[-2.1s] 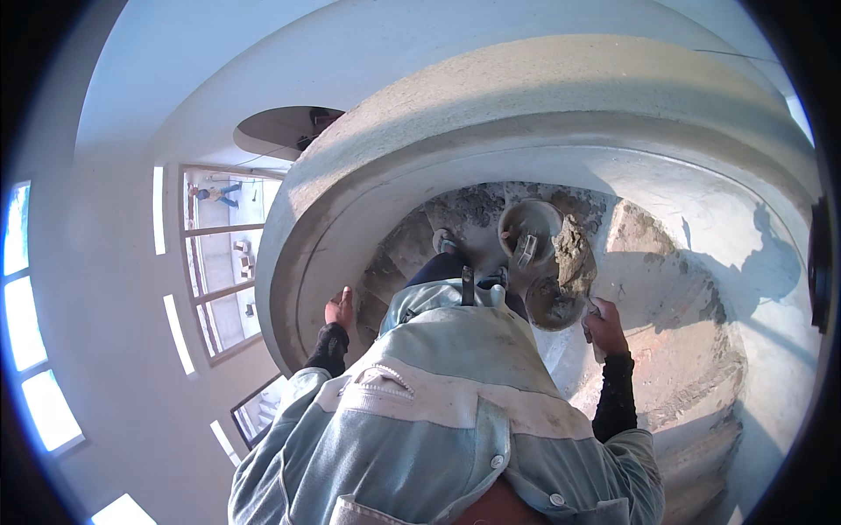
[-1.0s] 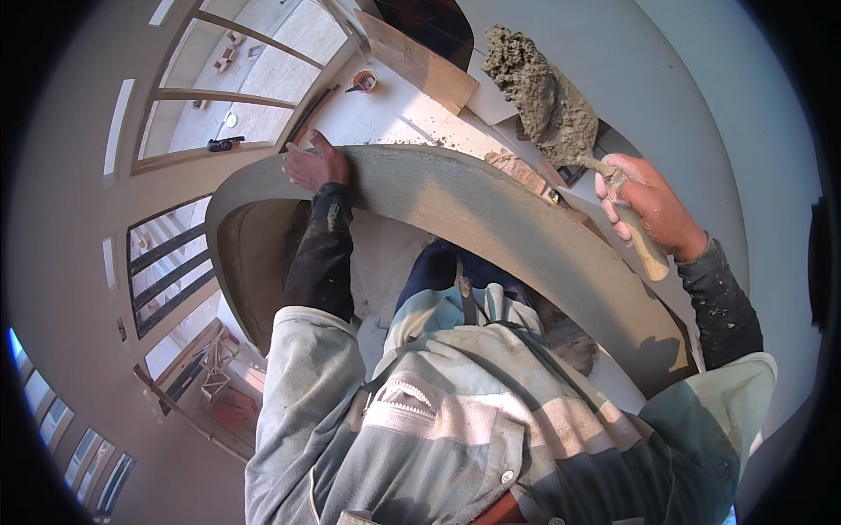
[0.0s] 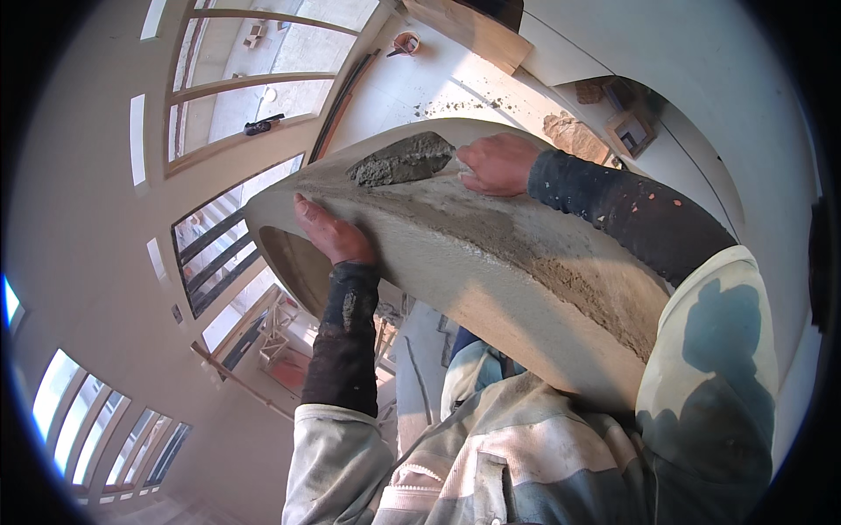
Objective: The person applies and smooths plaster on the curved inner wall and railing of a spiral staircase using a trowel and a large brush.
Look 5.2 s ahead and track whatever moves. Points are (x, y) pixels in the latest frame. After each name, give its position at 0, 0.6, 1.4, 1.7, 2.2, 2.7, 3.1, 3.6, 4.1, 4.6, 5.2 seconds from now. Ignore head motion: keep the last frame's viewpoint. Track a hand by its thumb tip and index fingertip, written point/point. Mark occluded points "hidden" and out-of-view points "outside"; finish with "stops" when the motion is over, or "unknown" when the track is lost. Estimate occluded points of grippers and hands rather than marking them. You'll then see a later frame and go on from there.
pointed steel trowel with wooden handle: (426, 155) (471, 42) (400, 151) (489, 174) (497, 46) (409, 115) (435, 161) (551, 156) (603, 200) (563, 211) (671, 343)
right hand: (467, 178)/(479, 164) (503, 121)/(519, 109) (447, 166)/(449, 153) (550, 196)/(554, 182) (537, 135)/(546, 124) (466, 145)/(469, 128) (494, 183)/(492, 163) (618, 217)/(614, 216) (655, 285)/(662, 257) (576, 190)/(606, 215) (703, 342)/(723, 346)

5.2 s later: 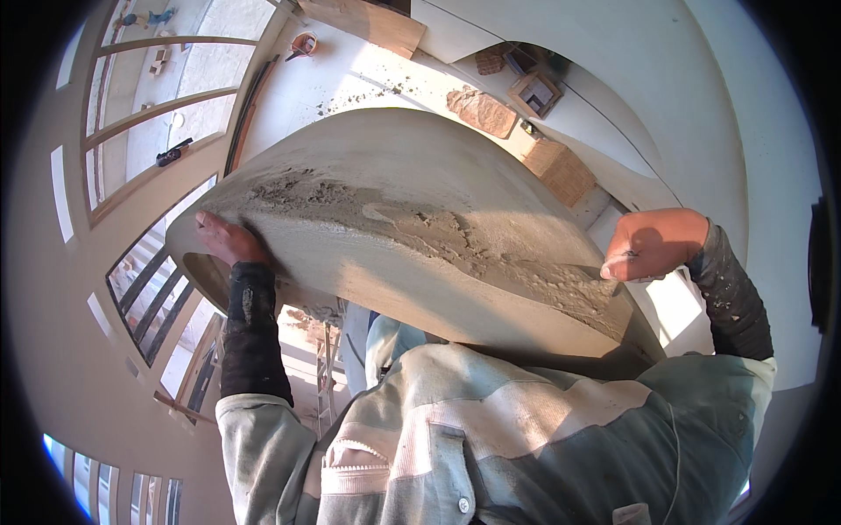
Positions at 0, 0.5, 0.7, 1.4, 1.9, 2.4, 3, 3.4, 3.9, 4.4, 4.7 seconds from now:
pointed steel trowel with wooden handle: (576, 280) (502, 182) (439, 186) (314, 153) (365, 184) (318, 149) (289, 164) (350, 176) (324, 160) (317, 165) (323, 149)
right hand: (611, 273)/(637, 273) (531, 172)/(549, 171) (465, 165)/(482, 160) (327, 141)/(349, 139) (387, 159)/(412, 148) (338, 128)/(347, 126) (302, 150)/(317, 144) (377, 158)/(399, 148) (340, 145)/(363, 144) (336, 147)/(358, 139) (340, 132)/(351, 126)

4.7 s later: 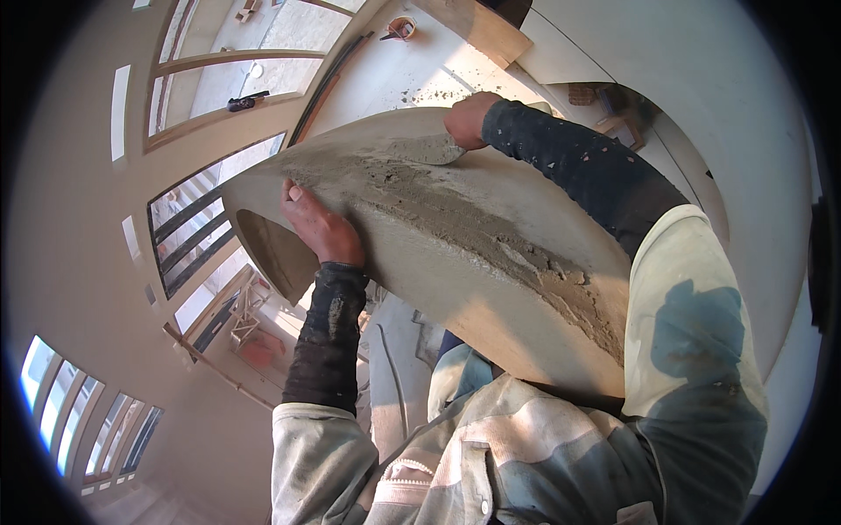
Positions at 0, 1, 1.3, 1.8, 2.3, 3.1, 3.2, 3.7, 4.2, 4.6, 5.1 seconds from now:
pointed steel trowel with wooden handle: (436, 148) (406, 158) (415, 136) (429, 139) (413, 144) (423, 137) (416, 155) (474, 196) (488, 155) (643, 119) hidden
left hand: (294, 192)/(291, 181) (299, 191)/(293, 178) (298, 193)/(293, 180) (301, 191)/(293, 179) (300, 192)/(293, 180) (304, 190)/(291, 181) (301, 189)/(293, 181) (302, 190)/(292, 185) (309, 162)/(289, 171) (328, 132)/(302, 146) (307, 201)/(291, 198)
right hand: (460, 136)/(471, 133) (434, 147)/(444, 144) (440, 127)/(458, 133) (458, 130)/(479, 136) (443, 133)/(463, 129) (445, 127)/(465, 132) (435, 144)/(455, 147) (506, 180)/(538, 176) (487, 148)/(510, 149) (678, 142)/(685, 136) (781, 347)/(784, 346)

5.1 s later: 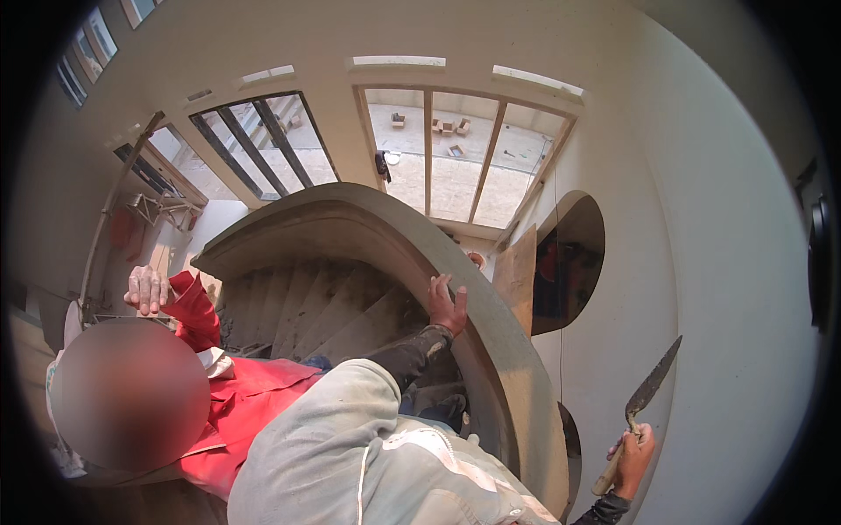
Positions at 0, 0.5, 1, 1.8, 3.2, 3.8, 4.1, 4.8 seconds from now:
pointed steel trowel with wooden handle: (643, 398) (498, 323) (413, 360) (419, 358) (449, 423) (435, 427) (443, 429) outside
left hand: (463, 291)/(448, 277) (439, 408)/(430, 412) (403, 422)/(395, 425) (380, 523)/(401, 510) (272, 449)/(271, 441) (283, 502)/(283, 499) (270, 462)/(275, 460) (334, 391)/(334, 394)
right hand: (628, 433)/(629, 435) (499, 361)/(502, 360) (417, 374)/(418, 377) (431, 372)/(430, 366) (451, 439)/(457, 438) (436, 445)/(438, 444) (442, 447)/(443, 445) outside

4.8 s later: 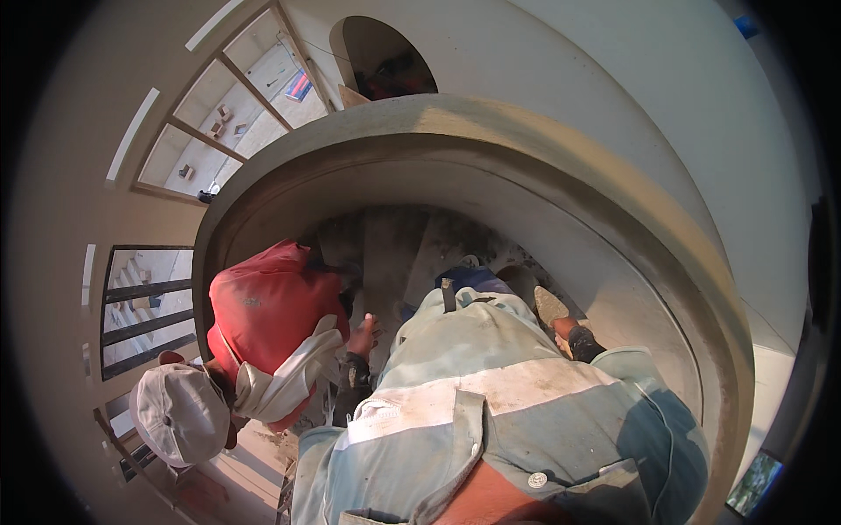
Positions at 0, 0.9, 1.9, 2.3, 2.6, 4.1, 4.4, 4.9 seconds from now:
pointed steel trowel with wooden handle: (553, 312) (522, 329) (476, 367) (475, 354) (491, 384) (645, 127) (607, 108) (573, 93)
left hand: (368, 314)/(376, 319) (442, 121)/(404, 135) (430, 91)/(382, 94) (419, 92)/(385, 99) (440, 110)/(417, 119) (372, 91)/(340, 96) (367, 94)/(340, 101) (366, 100)/(345, 104)
right hand: (547, 326)/(551, 331) (515, 341)/(514, 348) (464, 366)/(459, 369) (469, 354)/(461, 353) (476, 383)/(467, 382) (675, 167)/(666, 178) (634, 135)/(630, 141) (601, 117)/(600, 121)

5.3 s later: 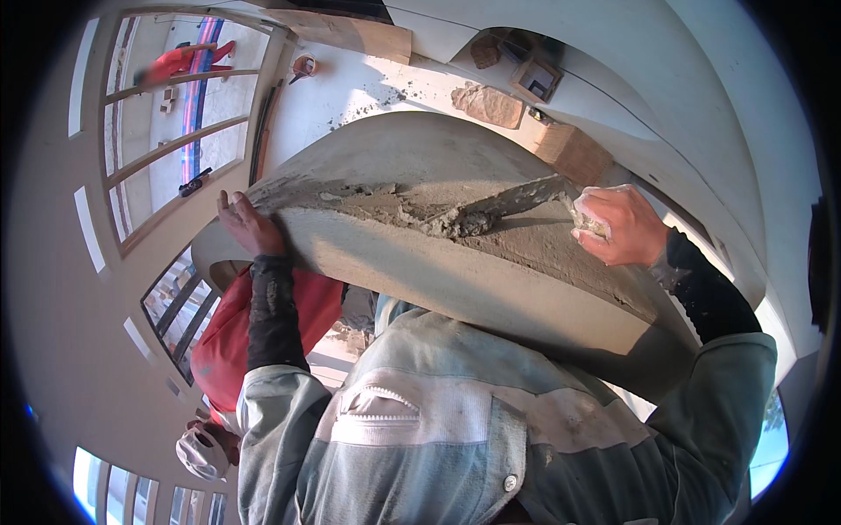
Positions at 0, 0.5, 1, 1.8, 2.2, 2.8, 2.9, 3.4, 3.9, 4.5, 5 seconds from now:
pointed steel trowel with wooden handle: (526, 197) (571, 64) (551, 205) (471, 102) (454, 160) (574, 77) (618, 64) (534, 158) (554, 219) (658, 274) (620, 297)
right hand: (582, 235)/(586, 212) (609, 155)/(612, 136) (610, 232)/(616, 217) (528, 151)/(529, 130) (519, 168)/(527, 152) (625, 175)/(625, 156) (640, 178)/(648, 151) (607, 206)/(609, 184) (623, 232)/(631, 222) (693, 325)/(704, 306) (639, 364)/(654, 348)

